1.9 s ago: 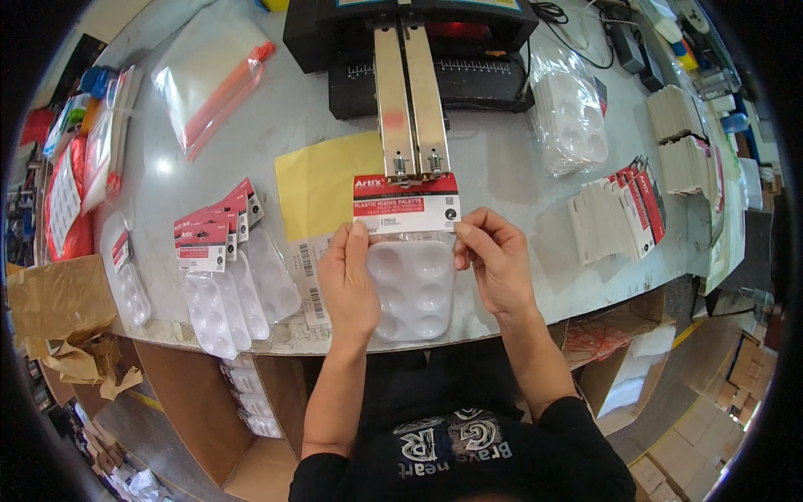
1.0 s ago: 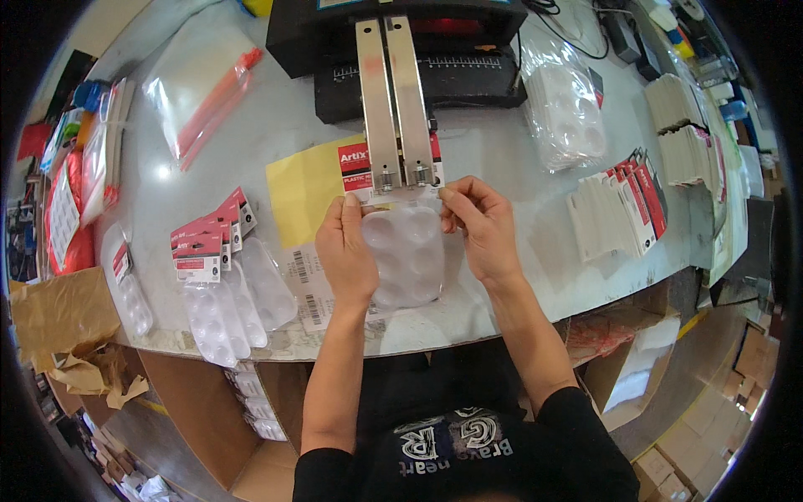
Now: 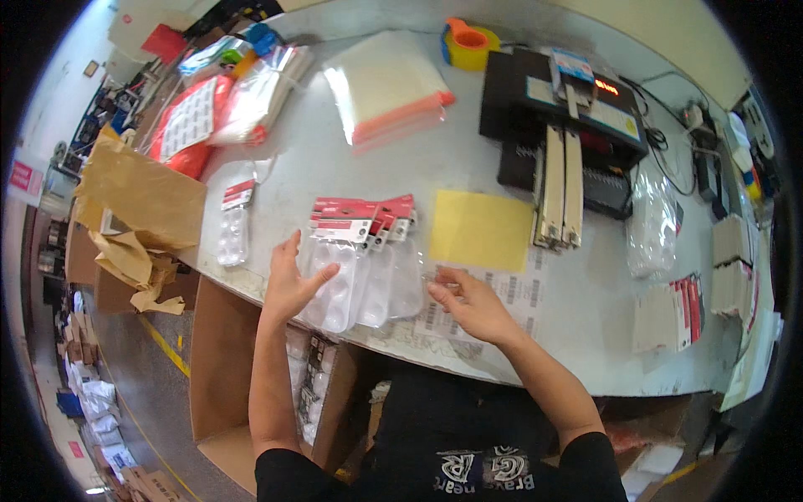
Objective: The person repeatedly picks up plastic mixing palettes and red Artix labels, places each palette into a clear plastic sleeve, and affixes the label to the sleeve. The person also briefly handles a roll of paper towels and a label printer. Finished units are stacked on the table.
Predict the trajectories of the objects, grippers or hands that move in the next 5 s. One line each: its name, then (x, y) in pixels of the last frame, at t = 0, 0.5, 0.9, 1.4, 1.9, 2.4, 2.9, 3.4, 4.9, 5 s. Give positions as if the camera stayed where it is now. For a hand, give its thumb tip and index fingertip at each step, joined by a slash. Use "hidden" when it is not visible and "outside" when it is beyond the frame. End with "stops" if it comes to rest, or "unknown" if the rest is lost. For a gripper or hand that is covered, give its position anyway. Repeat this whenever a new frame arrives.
bagged white palette with red Artix header: (336, 271) (372, 257) (363, 261) (275, 241) hidden hidden hidden hidden hidden hidden
stack of bagged palettes with red headers: (374, 266) (331, 251) (318, 235) (241, 228) (516, 366) (516, 366) (516, 366) (516, 366) hidden hidden
left hand: (331, 266)/(303, 240) (356, 275)/(311, 233) (354, 311)/(296, 221) (271, 246)/(254, 229) (349, 358)/(341, 319) (405, 368)/(416, 348) (486, 412)/(498, 397) (488, 403)/(499, 397) (521, 338)/(530, 314) (520, 339)/(530, 315)
right hand: (435, 284)/(444, 276) (366, 286)/(384, 243) (381, 309)/(378, 250) (274, 261)/(294, 229) (477, 426)/(494, 403) (520, 407)/(547, 390) (586, 435)/(594, 446) (579, 427)/(587, 433) (577, 425)/(567, 431) (579, 425)/(567, 431)

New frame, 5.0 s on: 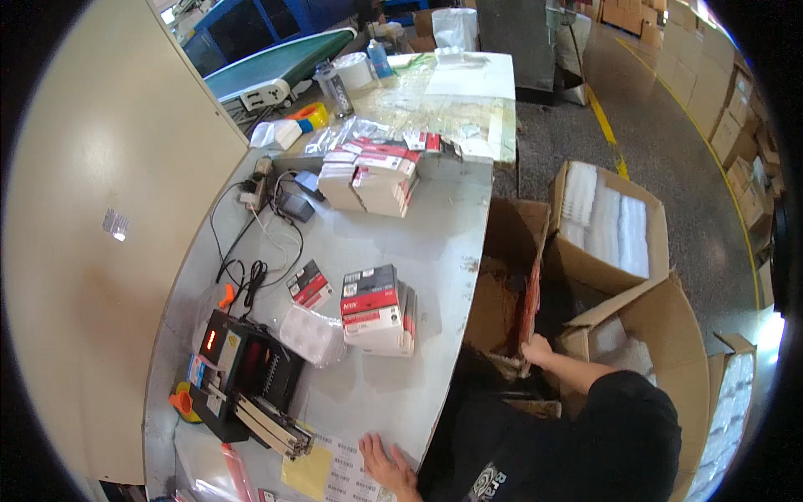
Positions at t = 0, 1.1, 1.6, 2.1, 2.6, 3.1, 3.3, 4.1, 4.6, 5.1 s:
white paper towel: (265, 131) (264, 132) (268, 137) (266, 119) (253, 97) (258, 111) (245, 124) (181, 185) (225, 190) (280, 163)
left hand: (395, 447)/(376, 439) (369, 245)/(358, 234) (371, 247)/(359, 235) (371, 245)/(360, 235) (370, 246)/(358, 235) (304, 193)/(280, 190) (230, 147)/(216, 155) (168, 172)/(153, 166) (194, 161)/(174, 151) (288, 169)/(294, 173)
right hand: (523, 340)/(530, 349) (282, 119)/(287, 118) (272, 120)/(276, 117) (267, 113)/(272, 113) (253, 77)/(260, 74) (275, 96)/(277, 102) (258, 112)/(258, 120) (205, 134)/(189, 103) (245, 153)/(243, 167) (265, 159)/(262, 161)

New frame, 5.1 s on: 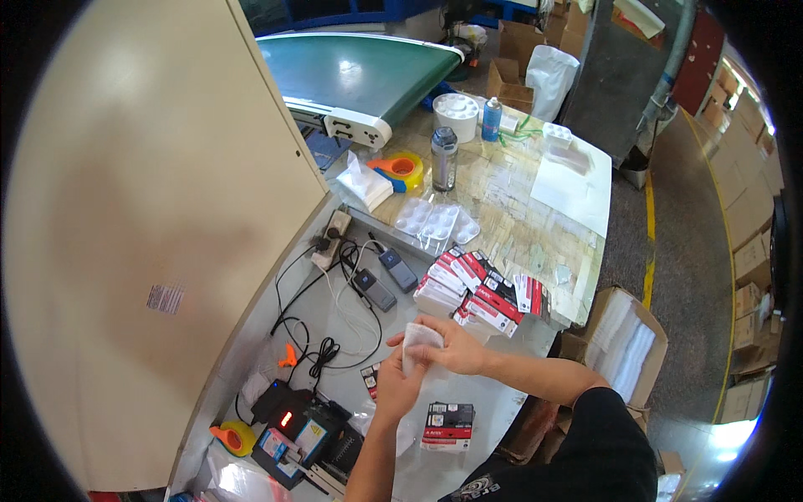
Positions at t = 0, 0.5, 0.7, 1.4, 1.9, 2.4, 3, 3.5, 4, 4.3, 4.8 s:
white paper towel: (420, 344) hidden hidden hidden outside outside outside (547, 495) (529, 495) (521, 490) (520, 490)
gray flip-lid water bottle: (444, 159) (444, 159) (443, 160) (460, 284) outside outside outside outside outside stops
left hand: (429, 355)/(427, 346) (443, 361)/(433, 344) (443, 367)/(433, 348) (441, 364)/(390, 326) outside outside outside outside outside stops
right hand: (413, 350)/(402, 338) (438, 142)/(467, 116) (434, 153)/(448, 126) (466, 294)/(476, 228) outside outside outside (558, 486)/(561, 472) (537, 490)/(524, 484) (532, 477)/(515, 478) (532, 475)/(516, 474)

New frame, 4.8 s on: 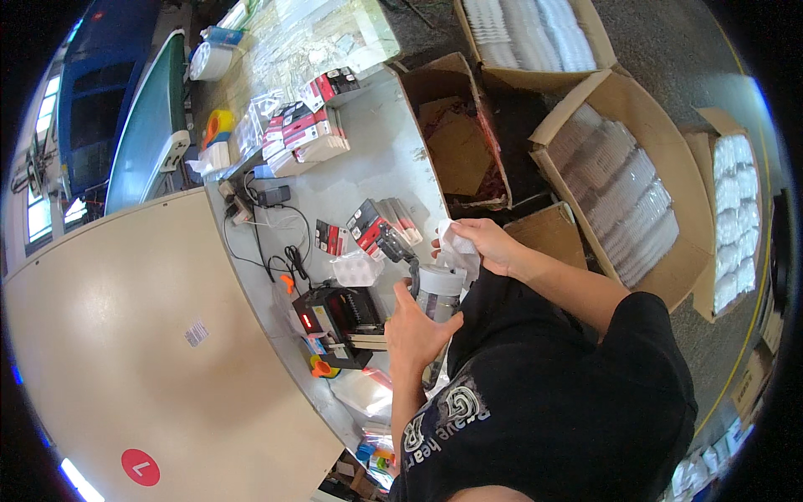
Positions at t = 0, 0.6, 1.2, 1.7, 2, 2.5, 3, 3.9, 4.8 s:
white paper towel: (458, 246) (467, 242) (466, 244) (463, 247) (463, 249) (474, 241) (521, 194) (429, 229) (452, 201)
gray flip-lid water bottle: (437, 305) (440, 303) (443, 301) (441, 306) (444, 308) (420, 298) (385, 362) (398, 294) (421, 247)
right hand: (452, 224)/(438, 232) (461, 221)/(447, 227) (458, 221)/(446, 229) (457, 225)/(444, 234) (457, 226)/(443, 235) (459, 210)/(445, 219) (487, 133)/(489, 154) (407, 203)/(400, 209) (435, 175)/(425, 189)

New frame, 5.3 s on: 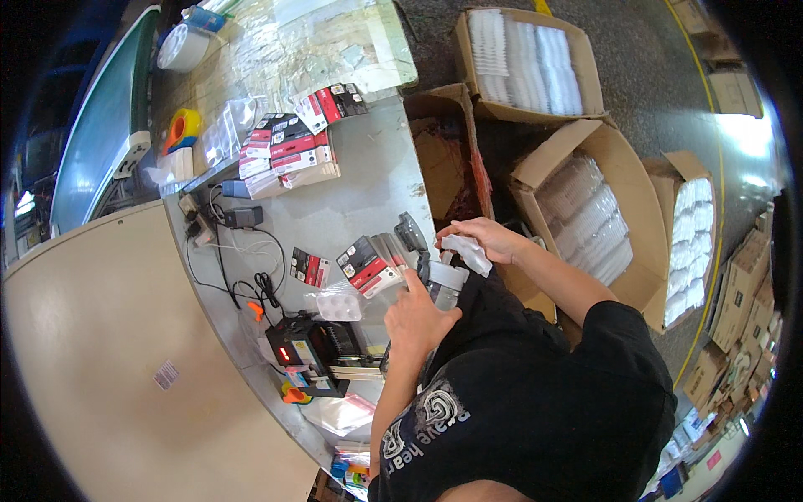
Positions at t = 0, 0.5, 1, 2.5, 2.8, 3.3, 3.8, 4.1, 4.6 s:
white paper towel: (467, 252) (481, 241) (461, 321) (455, 336) (459, 338) (469, 349) (448, 332) (394, 114) (378, 56)
gray flip-lid water bottle: (438, 296) (424, 295) (393, 357) (376, 342) (371, 412) (407, 417) (357, 393) (248, 313) (163, 150)
left hand: (454, 311)/(409, 278) (458, 297)/(396, 272) (434, 347)/(374, 323) (399, 455)/(279, 469) (399, 460)/(360, 490) (428, 458)/(422, 481) (415, 384)/(340, 371) (286, 290)/(238, 299) (179, 137)/(149, 159)
right hand: (452, 222)/(437, 239) (471, 193)/(461, 204) (501, 303)/(434, 220) (436, 318)/(400, 301) (432, 316)/(405, 315) (431, 322)/(404, 319) (416, 306)/(386, 297) (389, 58)/(359, 80) (383, 36)/(380, 31)

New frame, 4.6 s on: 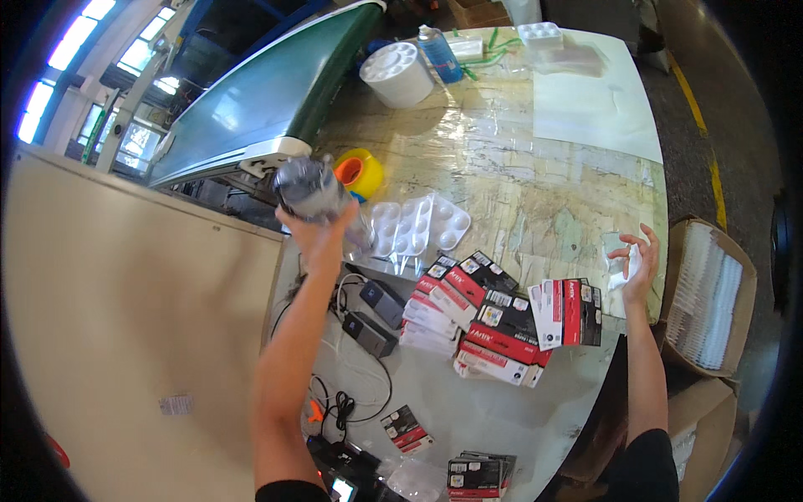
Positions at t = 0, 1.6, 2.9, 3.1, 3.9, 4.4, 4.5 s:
white paper towel: (631, 264) hidden (476, 412) (476, 412) (530, 496) outside outside
gray flip-lid water bottle: (320, 203) hidden (388, 152) stops
open cardboard box with red tape: (607, 483) (607, 483) (607, 425) (590, 455) stops
left hand: (353, 203)/(294, 194) outside outside outside outside outside outside
right hand: (651, 244)/(641, 226) (512, 398)/(492, 397) (553, 485)/(557, 483) (550, 443)/(551, 429) (538, 468)/(536, 456) outside outside

